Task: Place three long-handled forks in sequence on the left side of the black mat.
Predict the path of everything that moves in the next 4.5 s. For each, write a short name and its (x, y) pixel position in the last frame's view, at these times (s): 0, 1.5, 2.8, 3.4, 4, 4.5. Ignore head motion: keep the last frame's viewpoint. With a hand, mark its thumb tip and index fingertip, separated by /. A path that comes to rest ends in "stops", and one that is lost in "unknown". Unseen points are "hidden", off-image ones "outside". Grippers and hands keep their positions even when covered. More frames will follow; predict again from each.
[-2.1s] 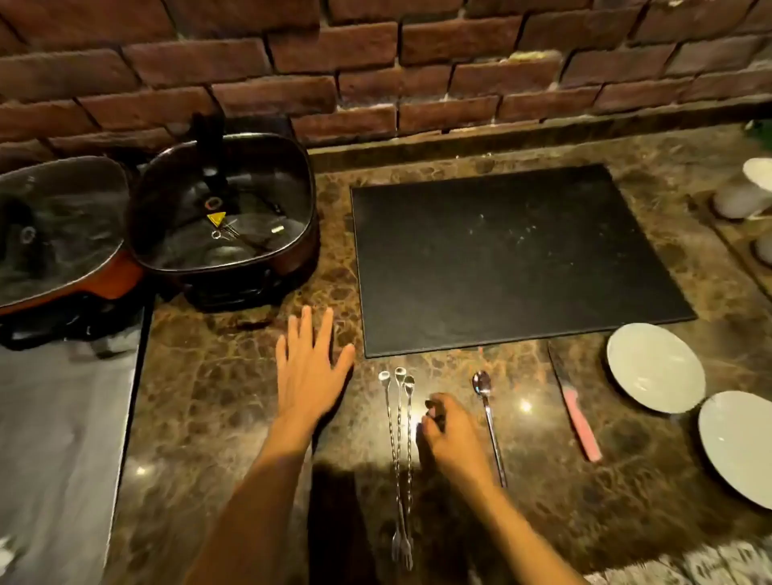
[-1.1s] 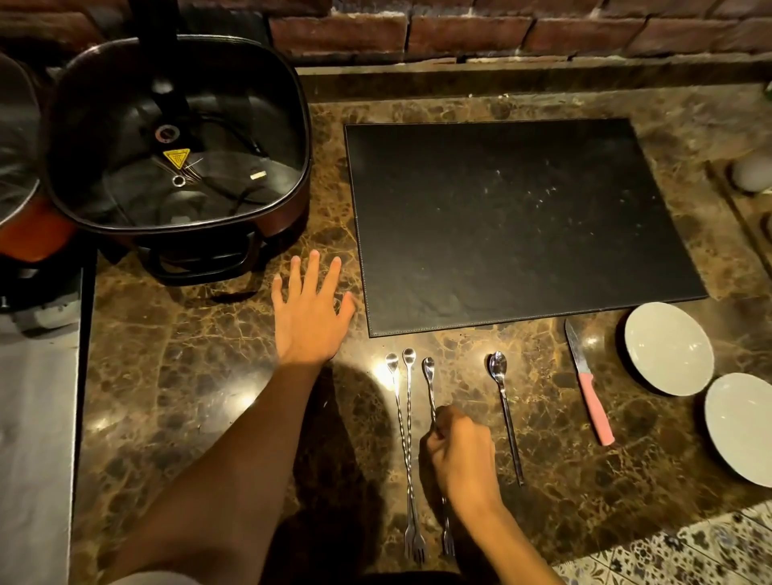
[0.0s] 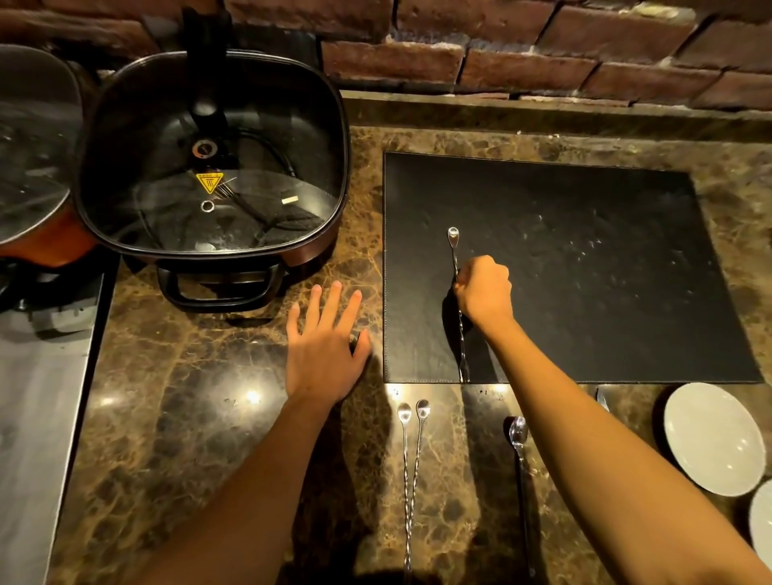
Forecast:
long twisted metal fork: (415, 486) (419, 494) (434, 301) stops
right hand: (464, 282)/(465, 282) (433, 480)/(422, 477) (442, 275)/(440, 275) (439, 297)/(436, 296) (418, 495)/(407, 470) (419, 499)/(413, 501)

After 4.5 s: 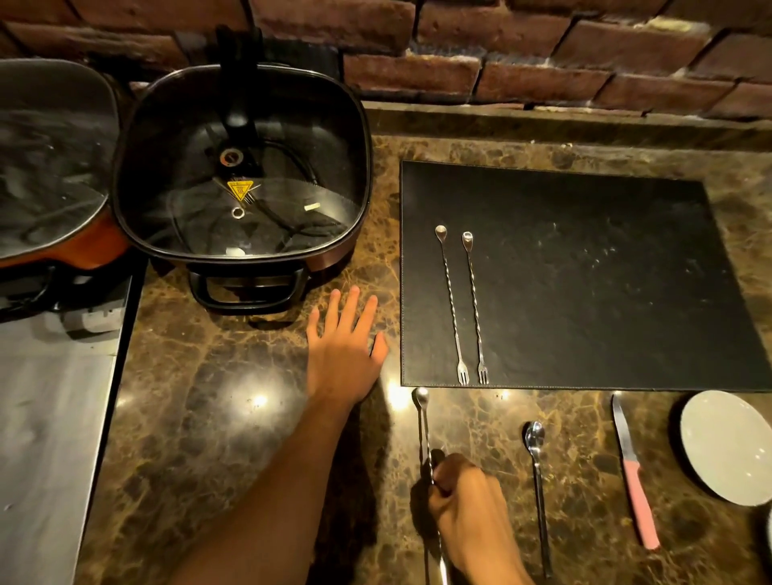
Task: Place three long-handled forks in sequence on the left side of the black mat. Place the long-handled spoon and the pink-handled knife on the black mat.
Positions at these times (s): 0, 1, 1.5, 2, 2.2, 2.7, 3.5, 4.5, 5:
long twisted metal fork: (432, 485) (423, 306) stops
long-handled metal spoon: (540, 495) (540, 495) (540, 495) (560, 499) (568, 488) (540, 325) (529, 319) stops
pink-handled knife: (633, 470) (633, 470) (633, 470) (633, 470) (633, 470) (633, 470) (633, 470) (600, 347) (577, 322)
left hand: (374, 335)/(367, 299) (376, 335)/(367, 298) (379, 337)/(369, 303) (508, 469)/(534, 431) (509, 468)/(535, 429) (512, 465)/(527, 429) (511, 464)/(530, 425) (582, 465)/(596, 431) (580, 462)/(595, 428)
right hand: (437, 501)/(431, 503) (433, 286)/(435, 290) (537, 456)/(545, 462) (569, 481)/(566, 476) (574, 469)/(573, 467) (544, 313)/(546, 312) (609, 362)/(612, 374) (596, 361)/(602, 364) (577, 327)/(586, 328)

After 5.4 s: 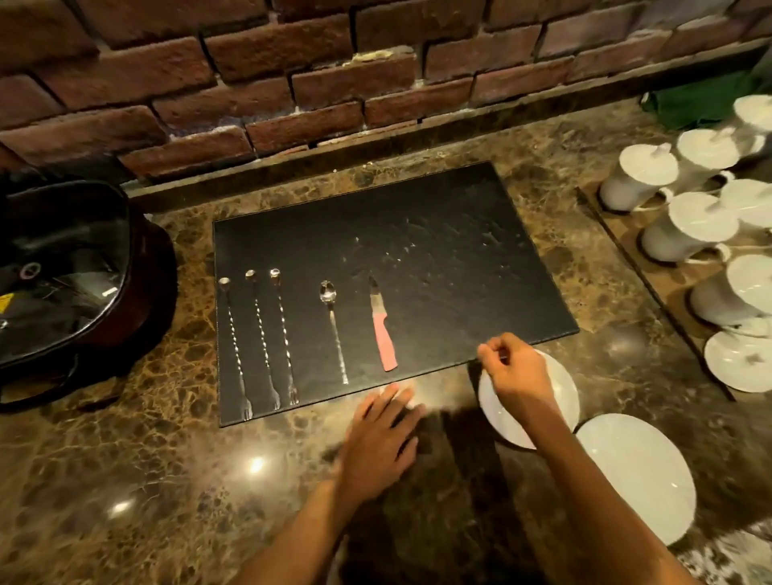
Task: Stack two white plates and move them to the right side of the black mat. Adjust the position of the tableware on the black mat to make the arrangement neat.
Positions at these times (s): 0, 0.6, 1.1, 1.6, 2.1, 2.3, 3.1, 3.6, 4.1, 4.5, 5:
larger white plate: (632, 479) (633, 480) (564, 398) (538, 398) (528, 360) (520, 314) (518, 301) stops
left hand: (414, 442)/(419, 414) (583, 495)/(586, 493) (511, 411)/(526, 424) (490, 410)/(504, 419) (480, 374)/(490, 387) (473, 327)/(477, 337) (353, 366)/(361, 358) (191, 392)/(175, 363) (204, 357)/(199, 329) stops
right hand: (481, 347)/(483, 355) (667, 460)/(666, 452) (601, 378)/(596, 375) (572, 381)/(570, 387) (563, 348)/(565, 360) (556, 301)/(550, 309) (557, 298)/(552, 288) (330, 363)/(323, 357) (234, 340)/(228, 339) (234, 331)/(238, 334) (227, 325)/(233, 328)

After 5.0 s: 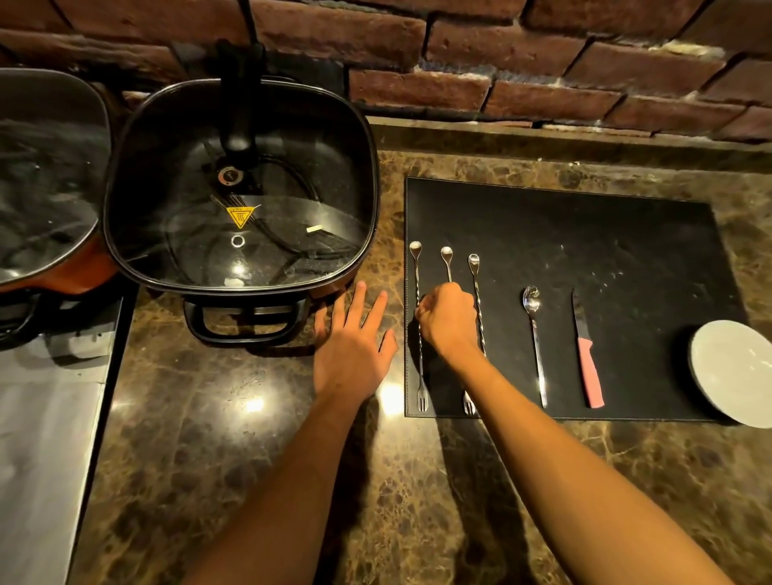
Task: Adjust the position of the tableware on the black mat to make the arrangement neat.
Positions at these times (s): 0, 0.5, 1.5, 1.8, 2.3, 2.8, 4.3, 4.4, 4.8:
long twisted metal fork: (481, 330) (481, 330) (481, 330) (481, 330) (481, 330) (471, 329) (464, 327) stops
long twisted metal fork: (457, 329) (457, 329) (452, 328) (440, 325) stops
right hand: (427, 304)/(425, 308) (426, 305)/(424, 309) (463, 318)/(461, 318) (450, 312)/(448, 314) (474, 306)/(470, 309) (475, 316)/(475, 318) (466, 315)/(466, 318) (464, 309)/(469, 316) (539, 334)/(541, 341)

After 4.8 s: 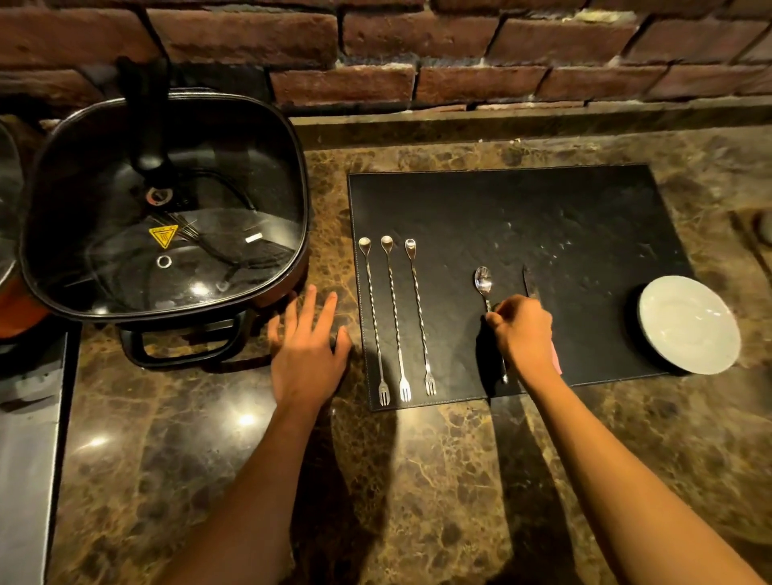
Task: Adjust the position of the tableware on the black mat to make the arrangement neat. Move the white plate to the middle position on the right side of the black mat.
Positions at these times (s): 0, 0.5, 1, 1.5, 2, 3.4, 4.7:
long-handled metal spoon: (493, 323) (496, 326) (469, 315) stops
larger white plate: (689, 324) (689, 324) (689, 324) (689, 324) (689, 324) (689, 324) (624, 295)
left hand: (339, 330)/(327, 298) (370, 343)/(357, 308) (506, 489)/(503, 429) (507, 491)/(507, 435) (533, 502)/(536, 450) (588, 411)/(586, 387) (602, 308)/(592, 287)
right hand: (492, 313)/(495, 320) (497, 318)/(498, 324) (475, 311)/(477, 311) (475, 309)/(477, 312) (538, 321)/(550, 324) (699, 330)/(682, 324) (667, 294)/(659, 277)

